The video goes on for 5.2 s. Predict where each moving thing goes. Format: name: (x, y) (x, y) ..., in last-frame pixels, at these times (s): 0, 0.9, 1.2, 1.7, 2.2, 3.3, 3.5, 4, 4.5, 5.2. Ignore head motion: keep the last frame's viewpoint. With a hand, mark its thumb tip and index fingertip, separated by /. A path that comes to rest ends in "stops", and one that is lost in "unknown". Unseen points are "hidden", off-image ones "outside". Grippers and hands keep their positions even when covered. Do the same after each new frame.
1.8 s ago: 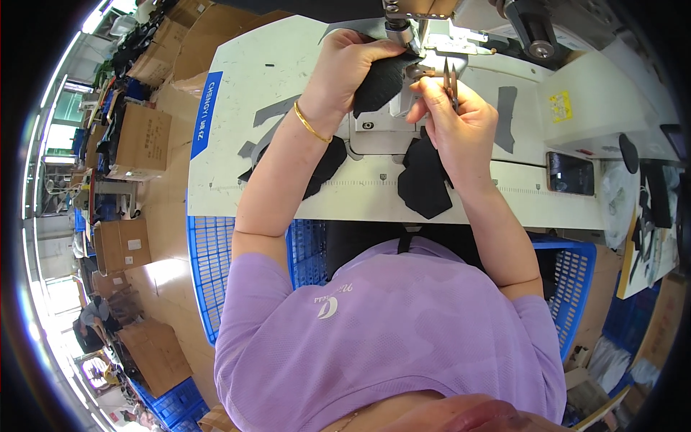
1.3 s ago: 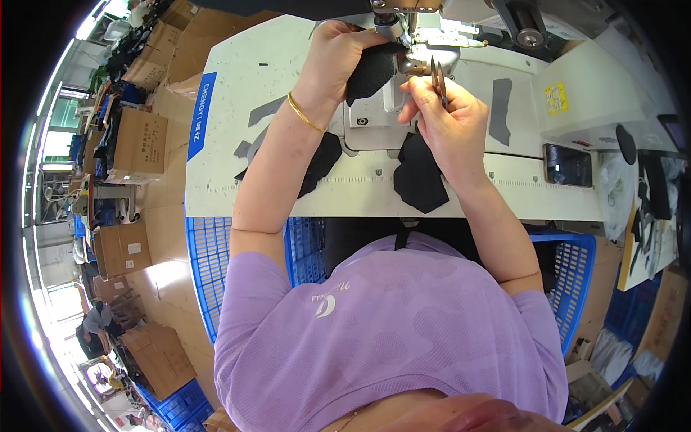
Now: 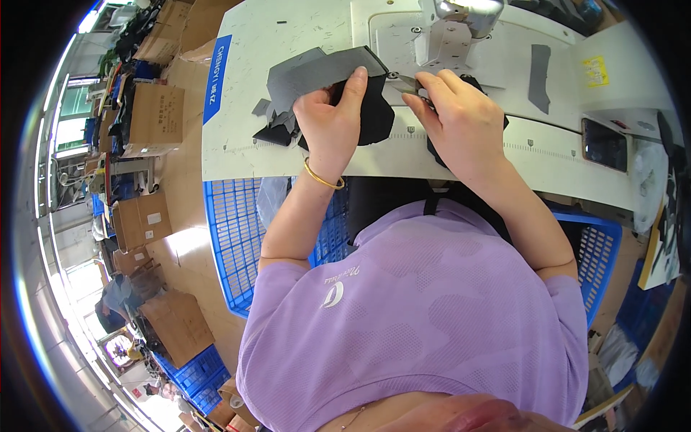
black thread snips: (415, 87) (513, 122) (490, 122) (517, 101) (541, 82) (561, 65) (526, 76) (476, 98) (499, 97) (500, 110)
black fabric panel with gray strip: (351, 92) (328, 103) stops
black fabric panel: hidden (474, 117) (464, 108) (440, 103) (431, 122) (429, 123) (445, 130) (439, 131) (440, 134) (440, 137)
gray fabric strip: (539, 78) (539, 78) (539, 78) (539, 78) (539, 78) (537, 79) (419, 98) (395, 97) (391, 88) (395, 83)
left hand: (362, 69)/(360, 85) (446, 120)/(426, 102) (457, 118)/(445, 105) (433, 101)/(428, 92) (433, 93)/(430, 92) (430, 91)/(428, 86) (440, 91)/(440, 83) (435, 81)/(446, 83) (435, 79)/(441, 81) (436, 79)/(438, 78)
right hand: (409, 99)/(427, 92) (499, 117)/(505, 117) (484, 126)/(486, 110) (464, 106)/(465, 102) (536, 78)/(538, 76) (554, 73)/(550, 63) (486, 73)/(482, 97) (453, 95)/(451, 114) (463, 98)/(466, 101) (480, 108)/(466, 112)

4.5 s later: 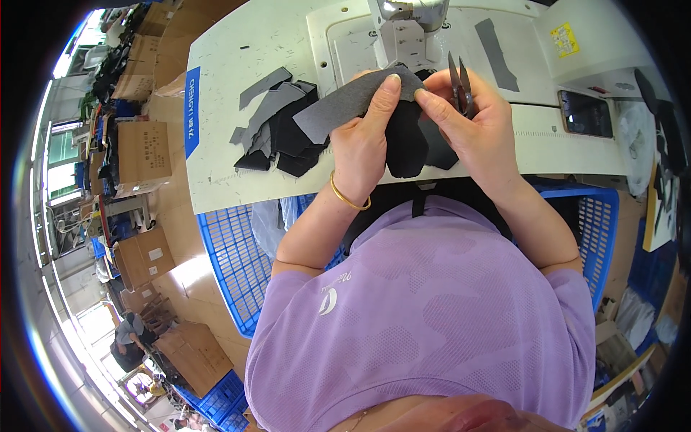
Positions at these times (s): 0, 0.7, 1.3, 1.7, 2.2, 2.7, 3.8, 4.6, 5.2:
black thread snips: (461, 86) (464, 100) (464, 110) (447, 54) (444, 21) (436, 22) (438, 24) (425, 36) (417, 48)
black fabric panel: (405, 136) (404, 140) (406, 141) (386, 92) (371, 61) (359, 55) (357, 36) (352, 29) (357, 38)
gray fabric strip: (352, 98) (355, 92) (354, 90) (332, 36) outside outside outside outside outside
left hand: (391, 81)/(400, 81) (392, 81)/(395, 80) (398, 77)/(398, 77) (381, 26)/(383, 30) outside/(381, 1) outside outside outside (361, 1)/outside
right hand: (424, 95)/(429, 97) (442, 102)/(429, 109) (432, 105)/(432, 112) (414, 49)/(413, 63) (410, 23)/(406, 40) (401, 22)/(400, 40) (405, 24)/(390, 38) (393, 39)/(384, 54) (410, 55)/(403, 80)

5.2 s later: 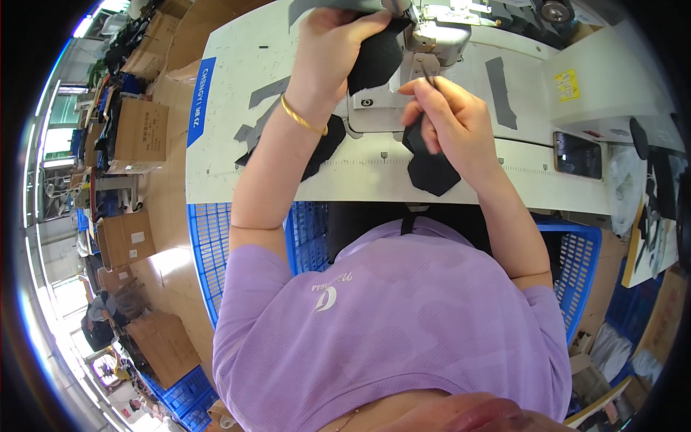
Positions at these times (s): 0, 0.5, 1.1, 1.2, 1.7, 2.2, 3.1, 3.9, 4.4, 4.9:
black thread snips: (430, 79) (383, 106) (500, 131) (493, 133) (503, 122) (448, 141) (453, 143) (514, 71) (437, 112) (455, 121)
black fabric panel: (376, 59) (346, 141) (302, 138) stops
gray fabric strip: (337, 5) (309, 97) (278, 109) stops
black fabric panel: (431, 162) (431, 162) (431, 162) (431, 162) (469, 110) (435, 136) (412, 133) (304, 160) (321, 185) (381, 163)
gray fabric strip: (500, 93) (500, 93) (500, 93) (500, 93) (500, 93) (500, 93) (500, 93) (501, 100) (427, 138) (352, 120)
left hand: (387, 27)/(396, 19) (353, 103)/(344, 113) (301, 120)/(291, 141) (372, 125)/(361, 126) (435, 142)/(425, 122) (427, 120)/(426, 132) (397, 89)/(407, 105) (378, 104)/(369, 101) (395, 114)/(389, 105) (399, 102)/(398, 100)
right hand: (423, 85)/(412, 106) (379, 117)/(399, 113) (479, 127)/(485, 133) (475, 126)/(477, 131) (478, 125)/(482, 115) (447, 147)/(450, 114) (429, 145)/(426, 163) (511, 89)/(511, 79) (409, 122)/(405, 119) (422, 116)/(419, 119)

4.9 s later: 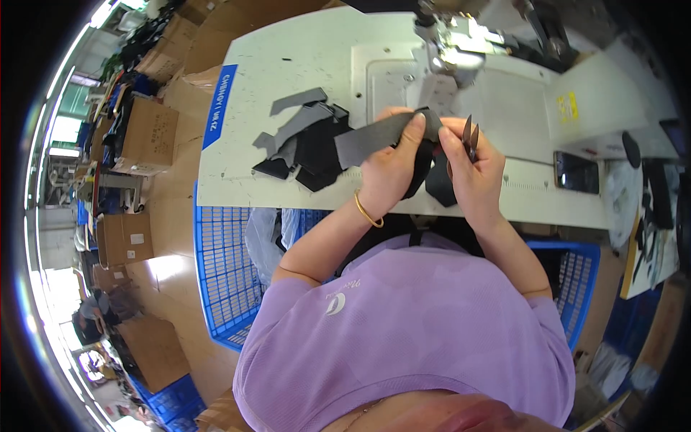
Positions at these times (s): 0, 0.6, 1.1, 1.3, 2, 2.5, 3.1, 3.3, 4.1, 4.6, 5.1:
black thread snips: (471, 139) (488, 145) (488, 156) (485, 155) (485, 159) (482, 144) (484, 80) (484, 79) (493, 89) (482, 80) (476, 76)
black fabric panel: (420, 164) (429, 176) (427, 177) (426, 177) (425, 178) (423, 158) (415, 99) (414, 98) (402, 98) (404, 95) (397, 85)
gray fabric strip: (380, 133) (402, 130) (402, 130) (402, 130) (405, 125) (404, 102) (401, 37) (402, 37) (408, 37) (410, 36) (406, 30)
left hand: (422, 119)/(420, 118) (436, 128)/(430, 124) (437, 125)/(428, 118) (433, 124)/(429, 121) (436, 125)/(435, 127) (433, 103)/(434, 109) (433, 49)/(429, 51) (430, 49)/(429, 51) (435, 65)/(432, 62) (437, 65)/(435, 58) (425, 59)/(427, 52)
right hand: (442, 133)/(439, 136) (452, 143)/(457, 148) (464, 146)/(453, 145) (454, 150)/(449, 151) (455, 150)/(449, 156) (453, 134)/(449, 137) (455, 75)/(447, 93) (453, 75)/(446, 96) (465, 77)/(446, 90) (452, 78)/(441, 89) (446, 73)/(434, 85)

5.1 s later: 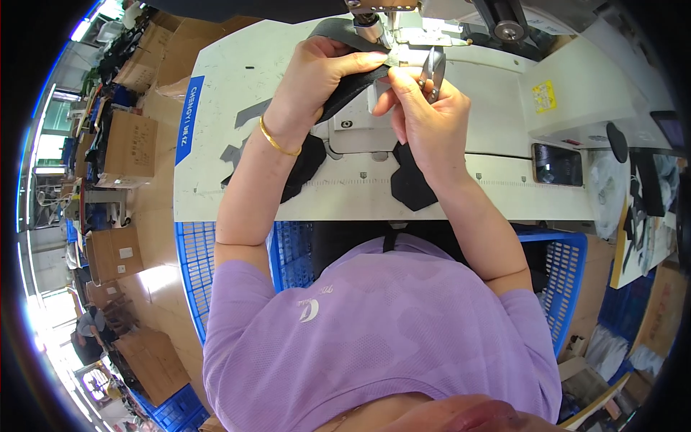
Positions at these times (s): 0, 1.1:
black thread snips: (433, 73) (418, 90)
black fabric panel: (348, 91) (347, 69)
left hand: (376, 59)/(380, 51) (373, 34)/(382, 25)
right hand: (398, 72)/(386, 88) (385, 94)/(372, 103)

